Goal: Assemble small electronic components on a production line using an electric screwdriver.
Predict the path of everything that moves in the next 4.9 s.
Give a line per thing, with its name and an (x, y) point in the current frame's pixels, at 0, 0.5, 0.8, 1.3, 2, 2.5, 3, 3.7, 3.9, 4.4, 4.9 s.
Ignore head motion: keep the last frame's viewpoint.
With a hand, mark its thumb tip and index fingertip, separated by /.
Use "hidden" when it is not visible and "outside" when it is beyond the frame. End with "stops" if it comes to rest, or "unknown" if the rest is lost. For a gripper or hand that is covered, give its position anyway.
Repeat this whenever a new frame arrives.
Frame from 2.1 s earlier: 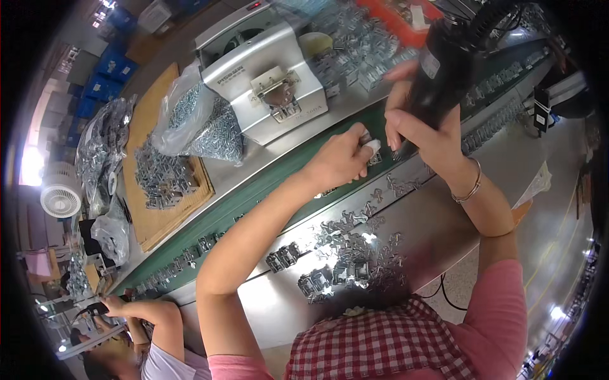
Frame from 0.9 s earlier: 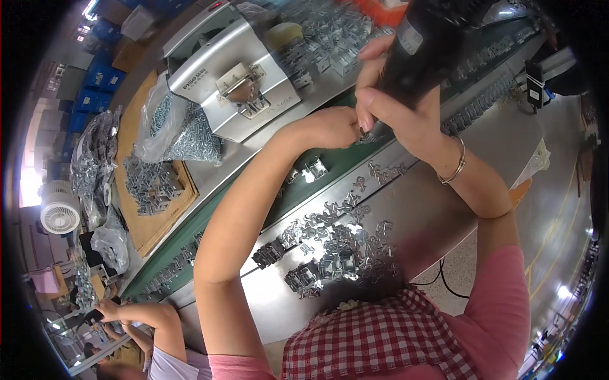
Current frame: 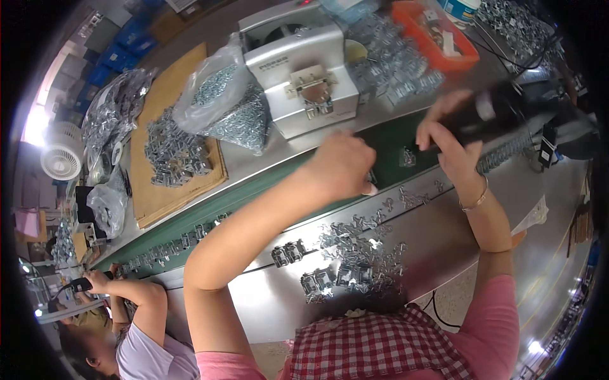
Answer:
black electric screwdriver: (481, 116) (332, 16) (440, 49) (461, 96) (446, 110) (458, 191) (432, 64) (405, 27) (456, 45) (457, 97) (448, 111)
small metal bracket: hidden hidden (372, 168) (381, 163) (383, 164) (387, 158) (396, 152) hidden hidden hidden hidden
small metal bracket: hidden hidden hidden hidden hidden hidden hidden (376, 150) (382, 159) (388, 165) (388, 163)
left hand: (366, 187)/(364, 159) (358, 188)/(364, 177) (368, 186)/(368, 174) (382, 167)/(377, 167) (372, 160)/(383, 165) (389, 148)/(378, 142) (330, 173)/(337, 156) (387, 164)/(379, 161) (392, 163)/(382, 163) (383, 163)/(368, 171) (370, 162)/(379, 168)
right hand: (430, 125)/(444, 107) (295, 60)/(299, 22) (375, 80)/(383, 27) (414, 118)/(420, 75) (397, 134)/(408, 101) (395, 177)/(416, 157) (398, 87)/(401, 67) (346, 51)/(353, 14) (399, 66)/(404, 18) (404, 123)/(409, 81) (397, 136)/(411, 109)

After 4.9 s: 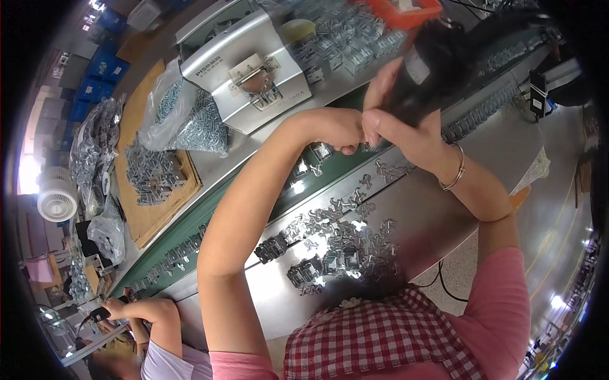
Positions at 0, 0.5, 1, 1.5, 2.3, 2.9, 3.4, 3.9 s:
black electric screwdriver: (421, 76) (475, 103) (270, 3) outside (435, 73) (417, 88) (441, 73) (245, 12)
small metal bracket: (367, 144) (377, 137) hidden hidden hidden hidden hidden hidden
small metal bracket: hidden hidden hidden (358, 136) (364, 140) (366, 133) (368, 127) hidden
left hand: (356, 144)/(367, 149) (347, 151)/(334, 124) (343, 169)/(348, 156) (376, 141)/(368, 139) (364, 141)/(357, 150) (351, 141)/(363, 141) (337, 160)/(327, 135) (343, 161)/(349, 150)
right hand: (370, 114)/(378, 82) (406, 115)/(427, 83) (233, 46)/(227, 12) (355, 43)/outside (374, 109)/(377, 64) (364, 120)/(373, 92) (385, 92)/(397, 72) (215, 55)/(215, 31)

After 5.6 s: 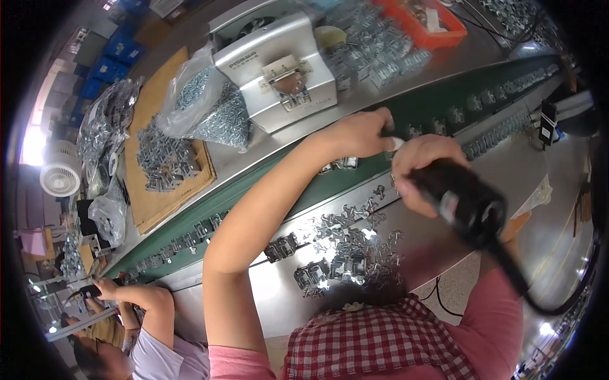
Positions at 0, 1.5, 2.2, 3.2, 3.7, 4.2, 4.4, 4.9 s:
black electric screwdriver: (457, 199) (463, 57) (467, 78) (461, 116) (451, 62) (347, 5) (440, 36) (472, 83)
small metal bracket: hidden (361, 158) (389, 148) (405, 146) (413, 145) hidden hidden hidden
left hand: (395, 145)/(386, 134) (358, 163)/(360, 149) (392, 148)/(381, 151) (386, 145)/(391, 150) (375, 171)/(376, 139) (377, 166)/(381, 154) (382, 170)/(386, 156) (397, 153)/(388, 155)
right hand: (404, 179)/(422, 160) (409, 80)/(410, 34) (416, 104)/(418, 62) (403, 135)/(419, 106) (409, 90)/(416, 67) (295, 57)/(295, 12) (377, 74)/(375, 20) (421, 111)/(425, 72)

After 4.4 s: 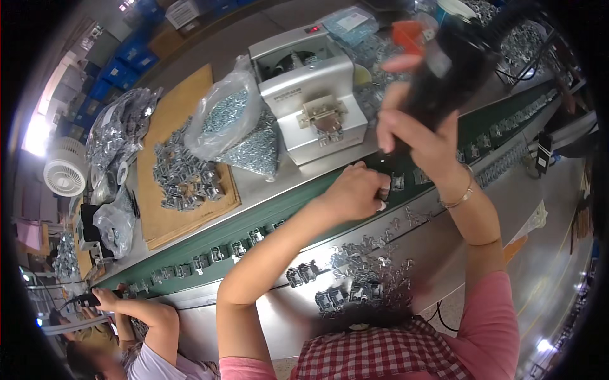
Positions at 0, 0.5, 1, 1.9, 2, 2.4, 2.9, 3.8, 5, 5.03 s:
black electric screwdriver: (442, 81) (467, 120) (457, 137) (436, 55) (366, 51) (463, 81) (467, 116) (455, 128) (361, 52) (373, 59)
small metal bracket: (383, 193) (391, 184) (390, 185) (416, 175) hidden hidden hidden hidden hidden hidden
small metal bracket: hidden hidden hidden hidden (379, 196) (387, 183) (393, 183) (391, 180) hidden hidden
left hand: (380, 200)/(384, 187) (395, 185)/(386, 186) (391, 180)/(386, 189) (373, 203)/(374, 182) (372, 205)/(376, 189) (386, 195)/(385, 185) (396, 186)/(390, 183) (385, 178)/(385, 182) (372, 198)/(375, 185) (372, 199)/(375, 186)
right hand: (385, 115)/(386, 64) (421, 148)/(426, 111) (408, 160)/(420, 130) (357, 82)/(368, 54) (314, 74)/(322, 44) (403, 110)/(404, 55) (422, 140)/(426, 98) (411, 151)/(420, 120) (310, 91)/(309, 45) (319, 96)/(318, 47)

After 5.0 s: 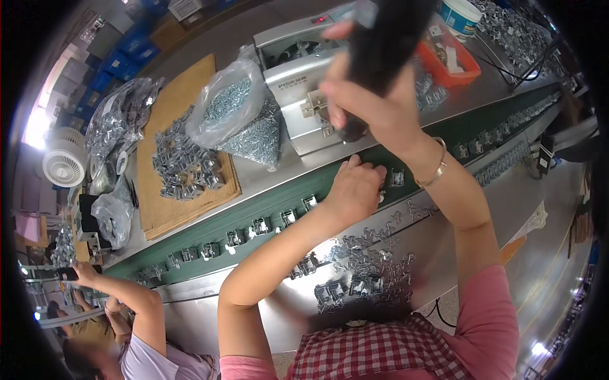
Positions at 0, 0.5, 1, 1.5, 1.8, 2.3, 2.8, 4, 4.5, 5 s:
black electric screwdriver: (383, 52) (474, 112) (476, 121) (476, 125) (472, 124) (470, 164) (505, 151) (483, 137) (487, 151) (494, 151)
small metal bracket: hidden (394, 175) (395, 177) (397, 177) (398, 176) (405, 172) (413, 169) hidden hidden hidden
handful of metal brackets: hidden hidden hidden hidden hidden hidden (180, 181) (185, 167) hidden hidden
left hand: (375, 195)/(377, 182) (400, 177)/(390, 175) (400, 177)/(388, 181) (395, 174)/(385, 180) (394, 171)/(388, 179) (395, 165)/(394, 174) (387, 185)/(378, 162) (198, 182)/(194, 166) (363, 189)/(366, 174) (393, 192)/(393, 179)
right hand: (327, 87)/(327, 38) (428, 133)/(434, 97) (430, 143)/(436, 106) (426, 144)/(435, 106) (421, 145)/(432, 112) (411, 166)/(428, 149) (461, 149)/(478, 126) (438, 146)/(450, 122) (439, 155)/(454, 128) (450, 157)/(464, 130)

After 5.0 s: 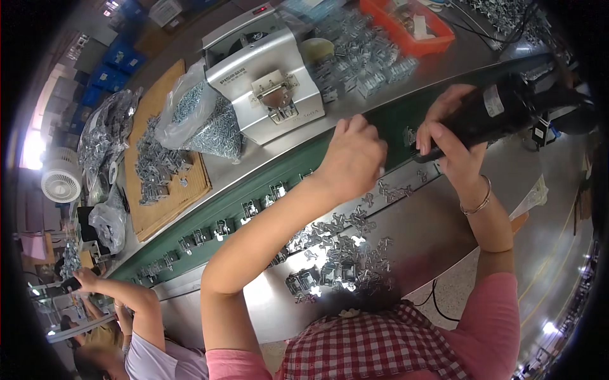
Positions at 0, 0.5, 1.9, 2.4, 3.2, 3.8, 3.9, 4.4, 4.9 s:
black electric screwdriver: (481, 116) hidden (305, 20) (439, 69) (435, 99) (424, 98) (421, 96) (430, 157) (420, 67)
small metal bracket: hidden hidden hidden (377, 151) (376, 162) (370, 158) (370, 157) (386, 152) (400, 148)
left hand: (378, 168)/(377, 154) (237, 292)/(229, 261) (371, 169)/(374, 160) (384, 150)/(378, 151) (376, 159)/(367, 162) (367, 155)/(360, 161) (367, 153)/(359, 159) (371, 149)/(371, 153) (373, 171)/(366, 150)
right hand: (432, 125)/(444, 95) (448, 107)/(464, 78) (271, 62)/(272, 36) (398, 89)/(402, 53) (390, 123)/(397, 89) (377, 118)/(386, 84) (375, 118)/(383, 85) (372, 150)/(379, 141) (380, 96)/(386, 75)

